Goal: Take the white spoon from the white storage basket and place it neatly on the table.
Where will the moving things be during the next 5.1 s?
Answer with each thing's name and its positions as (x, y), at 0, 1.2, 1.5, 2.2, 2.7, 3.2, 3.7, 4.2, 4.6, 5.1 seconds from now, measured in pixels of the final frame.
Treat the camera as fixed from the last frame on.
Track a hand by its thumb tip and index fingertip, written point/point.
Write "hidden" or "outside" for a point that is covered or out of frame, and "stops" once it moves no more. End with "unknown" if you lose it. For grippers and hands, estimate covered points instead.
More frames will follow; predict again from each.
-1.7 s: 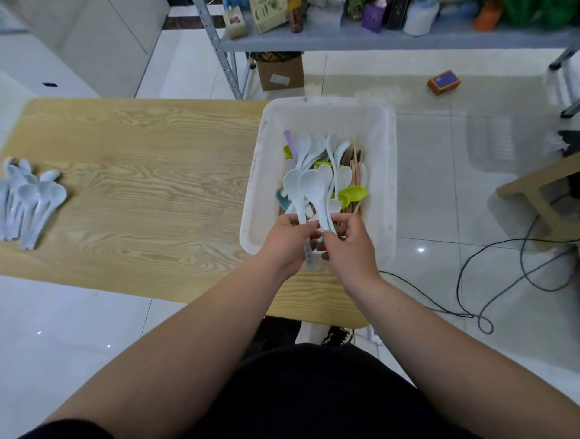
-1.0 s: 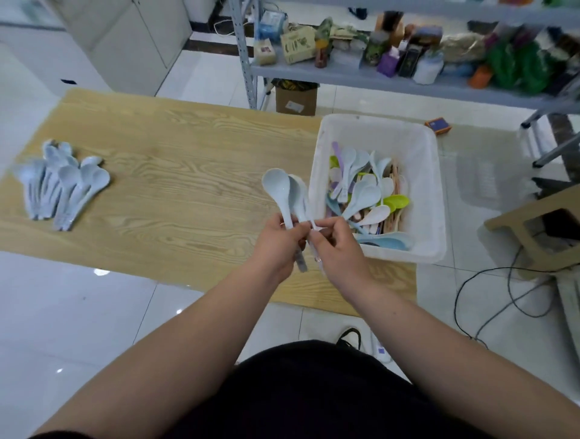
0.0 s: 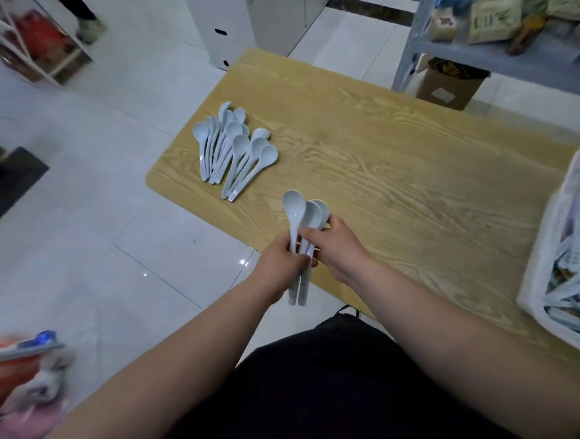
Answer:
bunch of pale blue spoons: (304, 237) (280, 174) (275, 172) (269, 172) stops
left hand: (304, 255)/(307, 241) (206, 137)/(206, 117) (204, 143)/(201, 120) (200, 146)/(205, 129) (254, 209)/(266, 202) (367, 341)/(385, 344) (507, 362)/(536, 371) outside outside (562, 290)/(553, 281)
right hand: (296, 227)/(310, 220) (278, 162)/(292, 164) (271, 164)/(282, 164) (269, 172)/(292, 166) (297, 287)/(301, 278) outside outside outside outside outside

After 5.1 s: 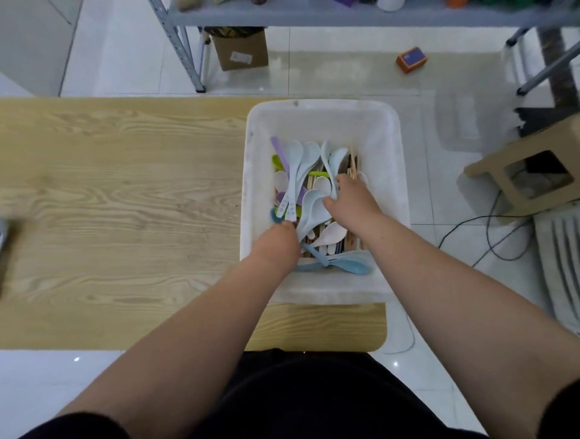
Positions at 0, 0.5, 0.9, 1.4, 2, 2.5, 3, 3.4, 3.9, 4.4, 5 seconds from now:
bunch of pale blue spoons: (310, 214) (305, 207) (304, 215) (272, 281) (99, 386) (38, 361) (0, 301) (11, 263) (24, 250) (3, 250) (1, 251)
left hand: (291, 241)/(288, 235) (293, 241)/(295, 236) (309, 244)/(308, 238) (285, 309)/(286, 291) (114, 420)/(116, 399) (45, 403)/(47, 384) outside outside outside outside outside
right hand: (323, 197)/(336, 183) (335, 197)/(338, 180) (343, 216)/(340, 209) (286, 322)/(292, 302) (103, 379)/(101, 382) (43, 359)/(40, 354) (8, 306)/(9, 299) (4, 269)/(4, 264) (13, 249)/(23, 248) (8, 250)/outside outside/(12, 241)

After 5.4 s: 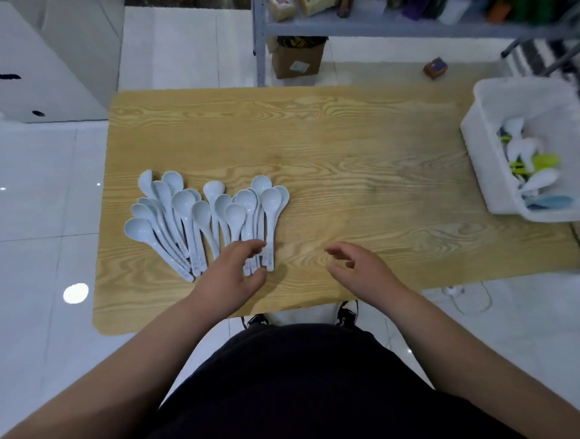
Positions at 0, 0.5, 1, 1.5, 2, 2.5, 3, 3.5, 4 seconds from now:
bunch of pale blue spoons: (491, 139) (491, 139) (491, 139) (491, 139) (491, 139) (495, 128) (477, 134) (499, 133) (564, 148)
left hand: (262, 269)/(263, 244) (443, 284)/(452, 266) (556, 306)/(570, 293) outside outside (515, 159)/(503, 147) (490, 151)/(477, 145) (506, 149)/(484, 140) outside
right hand: (327, 264)/(322, 248) (514, 346)/(509, 332) outside outside outside (531, 146)/(527, 135) (524, 151)/(521, 135) (554, 145)/(542, 137) outside

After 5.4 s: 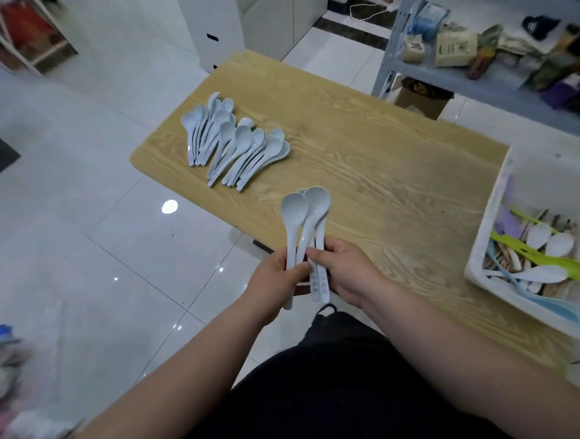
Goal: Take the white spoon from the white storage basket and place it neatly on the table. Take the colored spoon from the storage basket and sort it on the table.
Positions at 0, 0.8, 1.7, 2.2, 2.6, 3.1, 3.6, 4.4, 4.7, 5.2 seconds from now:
bunch of pale blue spoons: (306, 235) (253, 158) (240, 133) stops
left hand: (308, 264)/(314, 253) (219, 166)/(224, 168) (208, 144)/(205, 124) (205, 152)/(210, 131) (202, 140)/(207, 122) (253, 185)/(268, 180) (379, 297)/(399, 297) (511, 257)/(529, 256) (521, 270)/(533, 266) (534, 274)/(524, 265)
right hand: (309, 251)/(302, 248) (262, 172)/(261, 170) (240, 145)/(256, 140) (243, 156)/(265, 146) (248, 162)/(267, 152) (295, 238)/(298, 228) (416, 393)/(416, 382) (568, 352)/(565, 342) outside outside/(573, 231)

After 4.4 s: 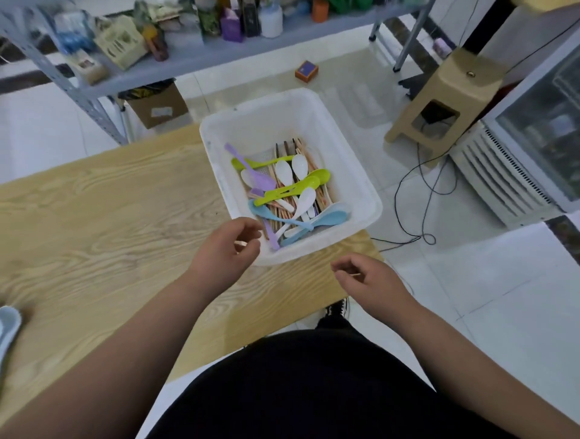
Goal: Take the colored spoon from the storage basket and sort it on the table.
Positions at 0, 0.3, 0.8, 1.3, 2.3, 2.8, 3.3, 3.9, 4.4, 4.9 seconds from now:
bunch of white spoons: (295, 181) (295, 181) (293, 183) (295, 186) (302, 149) (312, 167) (279, 177) (155, 238) (99, 296) (90, 301)
left hand: (255, 241)/(262, 230) (275, 235)/(279, 223) (300, 208)/(292, 205) (300, 202)/(292, 202) (276, 139)/(283, 146) (327, 160)/(312, 152) (282, 177)/(279, 172) (170, 248)/(170, 242) (93, 312)/(84, 311) (89, 322)/(78, 311)
right hand: (337, 274)/(330, 268) (335, 196)/(329, 194) (308, 159)/(297, 151) (287, 166)/(284, 162) (320, 108)/(309, 113) (305, 132)/(305, 126) (304, 203)/(303, 188) (180, 256)/(183, 252) (127, 303)/(119, 302) (104, 310)/(105, 297)

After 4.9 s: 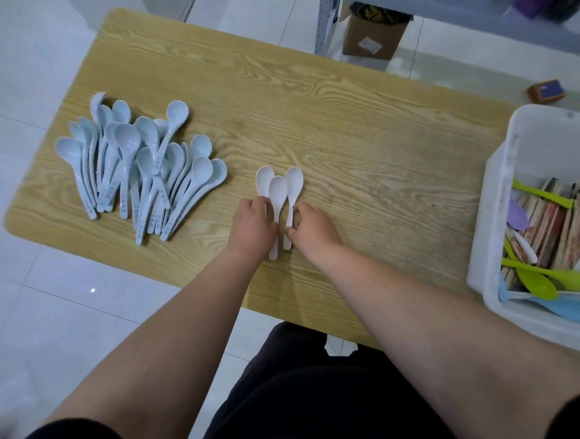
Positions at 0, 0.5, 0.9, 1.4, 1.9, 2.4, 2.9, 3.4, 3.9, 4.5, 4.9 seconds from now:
white plastic spoon: (522, 243) (522, 243) (522, 243) (515, 215) (554, 231) (548, 230) (559, 239) (542, 236) (530, 231) (577, 222) (563, 225)
white plastic spoon: outside outside outside outside outside outside outside (555, 264) (536, 234) (575, 230) (558, 228)
white plastic spoon: (544, 297) (544, 297) (544, 297) (544, 297) (544, 297) (544, 297) (544, 297) (544, 297) (509, 281) outside (561, 235)
left hand: (272, 223)/(265, 205) (338, 230)/(340, 209) (515, 271)/(509, 262) (529, 256)/(528, 248) (524, 266)/(516, 246) (525, 271)/(527, 262) (548, 278)/(559, 272) (541, 276)/(548, 281) (526, 278)/(534, 267) outside (578, 272)/outside
right hand: (291, 224)/(292, 210) (383, 245)/(380, 222) (572, 299)/(560, 290) outside/(578, 315) outside outside outside (573, 285)/(557, 274) (546, 285)/(536, 287) outside outside

